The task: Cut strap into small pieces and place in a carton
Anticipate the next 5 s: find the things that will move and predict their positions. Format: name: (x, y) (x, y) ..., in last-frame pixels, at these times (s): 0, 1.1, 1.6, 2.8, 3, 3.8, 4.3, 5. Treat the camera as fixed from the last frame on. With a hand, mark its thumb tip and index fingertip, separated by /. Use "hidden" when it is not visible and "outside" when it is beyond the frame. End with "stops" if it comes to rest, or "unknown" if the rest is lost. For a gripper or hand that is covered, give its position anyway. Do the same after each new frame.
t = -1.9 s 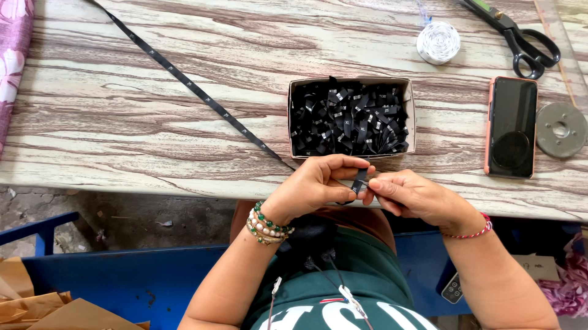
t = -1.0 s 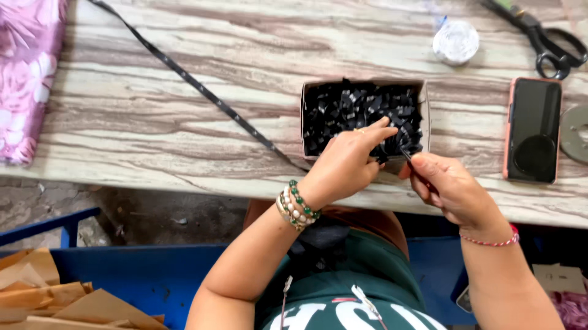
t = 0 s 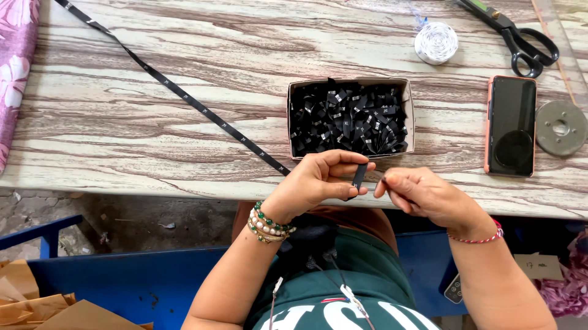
long black printed strap: (188, 99) (189, 98) (184, 110) (208, 106) (206, 108) (180, 110) (179, 114) (188, 119)
small red-handled thread snips: (384, 182) (379, 167) (397, 156) (369, 188) (367, 187) (403, 158) (396, 148) (373, 185)
left hand: (359, 192)/(368, 160) (366, 176)/(379, 145) (364, 175)/(380, 124) (359, 201)/(370, 163) (359, 201)/(370, 163) (363, 166)/(380, 127) (364, 182)/(376, 146) (358, 199)/(370, 164)
right hand: (390, 169)/(384, 194) (389, 166)/(383, 190) (376, 163)/(376, 160) (364, 175)/(384, 211) (365, 177)/(381, 209) (410, 153)/(399, 175) (377, 157)/(377, 156) (378, 178)/(384, 206)

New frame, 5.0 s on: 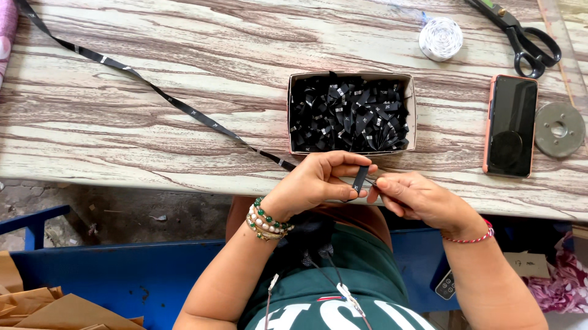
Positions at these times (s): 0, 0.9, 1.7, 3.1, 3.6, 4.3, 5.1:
long black printed strap: (184, 107) (174, 115) (184, 113) (127, 146) (115, 147) (128, 147) (128, 161)
small red-handled thread snips: (374, 182) (389, 164) (397, 148) (370, 183) (382, 163) (399, 142) (384, 173)
left hand: (358, 196)/(372, 160) (361, 168)/(381, 133) (364, 186)/(374, 165) (359, 195)/(372, 163) (368, 180)/(383, 146) (367, 173)/(387, 128) (360, 188)/(371, 154)
right hand: (379, 175)/(384, 204) (397, 162)/(388, 185) (380, 158)/(380, 158) (370, 176)/(373, 201) (391, 166)/(385, 189) (382, 152)/(381, 151) (392, 163)/(381, 182)

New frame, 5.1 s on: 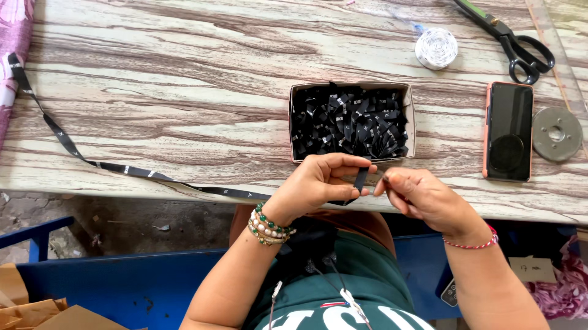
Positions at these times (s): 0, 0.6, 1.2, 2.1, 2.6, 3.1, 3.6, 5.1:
long black printed strap: (136, 171) (135, 170) (127, 173) (369, 169) (350, 181) (351, 185) (357, 183) (351, 179)
small red-handled thread snips: (385, 179) (370, 188) (372, 183) (396, 147) (385, 164) (364, 183) (363, 181) (385, 162)
left hand: (361, 194)/(371, 160) (359, 200)/(374, 168) (364, 190)/(382, 159) (365, 179)/(377, 140) (351, 190)/(362, 158) (351, 196)/(362, 162) (359, 194)/(371, 160) (353, 190)/(362, 159)
right hand: (392, 169)/(382, 187) (371, 179)/(381, 210) (376, 181)/(377, 206) (378, 155)/(378, 155) (388, 162)/(378, 178) (363, 171)/(379, 208) (366, 176)/(368, 201) (387, 157)/(380, 177)

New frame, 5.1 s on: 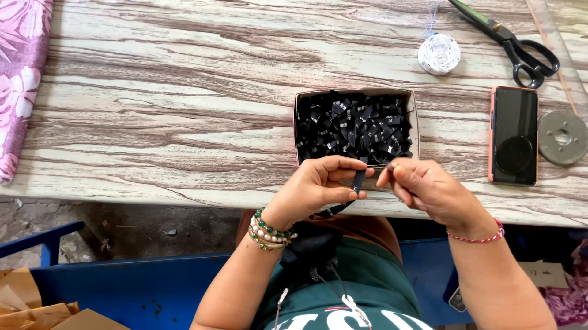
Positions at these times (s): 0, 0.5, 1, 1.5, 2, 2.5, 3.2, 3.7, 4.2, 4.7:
long black printed strap: (356, 186) (357, 188) (357, 187) (356, 194) (353, 193) (353, 194) (354, 197) (354, 198) (329, 208) (336, 206)
small red-handled thread snips: (390, 169) (371, 189) (374, 186) (369, 192) (366, 196) (370, 191) (364, 193) (361, 192) (407, 179) (398, 162)
left hand: (359, 196)/(367, 166) (358, 200)/(367, 165) (357, 201)/(367, 164) (356, 207)/(366, 169) (353, 206)/(366, 170) (353, 206)/(364, 170) (355, 208)/(366, 171) (356, 210)/(368, 172) (369, 175)/(380, 139) (367, 172)/(385, 127)
right hand: (392, 164)/(385, 183) (369, 174)/(386, 211) (377, 174)/(382, 207) (369, 181)/(387, 217) (366, 185)/(383, 219) (372, 178)/(377, 212) (365, 185)/(376, 216) (362, 187)/(365, 210) (408, 165)/(397, 187) (378, 172)/(377, 163)

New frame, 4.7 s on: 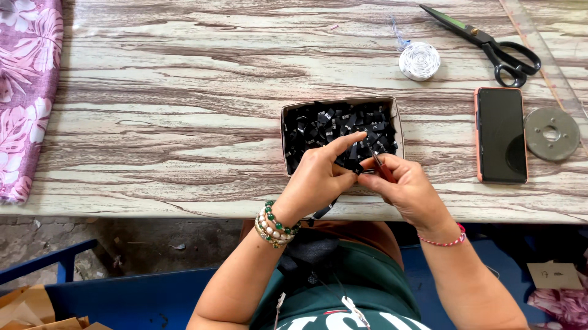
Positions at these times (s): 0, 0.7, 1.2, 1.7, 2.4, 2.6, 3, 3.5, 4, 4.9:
long black printed strap: (323, 211) (340, 204) (334, 208) (333, 212) (329, 215) (329, 215) (329, 215) (331, 214) (330, 215) (329, 210)
small red-handled thread snips: (381, 166) (375, 152) (367, 183) (355, 189) (354, 190) (354, 191) (354, 191) (358, 190) (359, 187) (372, 162)
left hand: (350, 176)/(363, 133) (349, 196)/(357, 169) (343, 200)/(351, 167) (346, 203)/(354, 170) (346, 206)/(357, 173) (346, 205)/(357, 173) (347, 205)/(359, 174) (349, 204)/(361, 173) (352, 202)/(364, 171) (348, 186)/(359, 144)
right hand: (363, 176)/(361, 168) (361, 162)/(362, 163) (368, 184)/(371, 203) (354, 178)/(369, 211) (356, 183)/(358, 208) (355, 183)/(357, 208) (356, 183)/(359, 208) (360, 184)/(360, 208) (361, 182)/(363, 206) (357, 174)/(357, 173)

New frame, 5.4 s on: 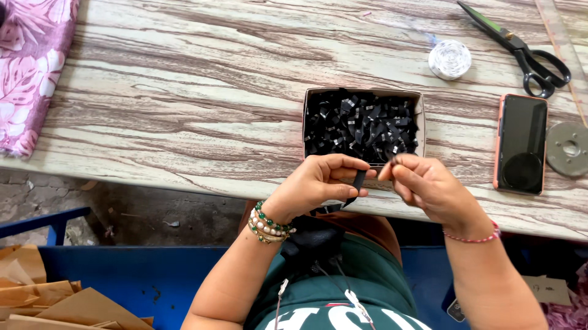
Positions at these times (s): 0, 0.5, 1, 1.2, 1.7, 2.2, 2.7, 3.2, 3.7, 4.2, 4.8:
long black printed strap: (344, 204) (344, 203) (339, 205) (341, 204) (336, 199) (342, 200) (342, 199) (342, 203) (337, 204) (338, 203) (329, 199)
small red-handled thread snips: (393, 162) (367, 187) (366, 185) (365, 182) (407, 163) (391, 154) (398, 149) (372, 180) (369, 182) (368, 182) (382, 161)
left hand: (359, 194)/(370, 166) (356, 198)/(369, 166) (358, 195)/(372, 166) (361, 192)/(376, 163) (364, 167)/(384, 126) (365, 179)/(383, 131) (360, 186)/(373, 160) (358, 192)/(373, 161) (357, 192)/(373, 160) (358, 191)/(374, 159) (353, 175)/(369, 143)
right hand: (391, 166)/(386, 179) (371, 178)/(371, 207) (369, 182)/(371, 205) (370, 180)/(371, 203) (410, 157)/(397, 174) (374, 168)/(373, 165) (388, 158)/(382, 164) (376, 172)/(380, 202) (372, 173)/(377, 203) (373, 175)/(373, 200) (390, 161)/(380, 181)

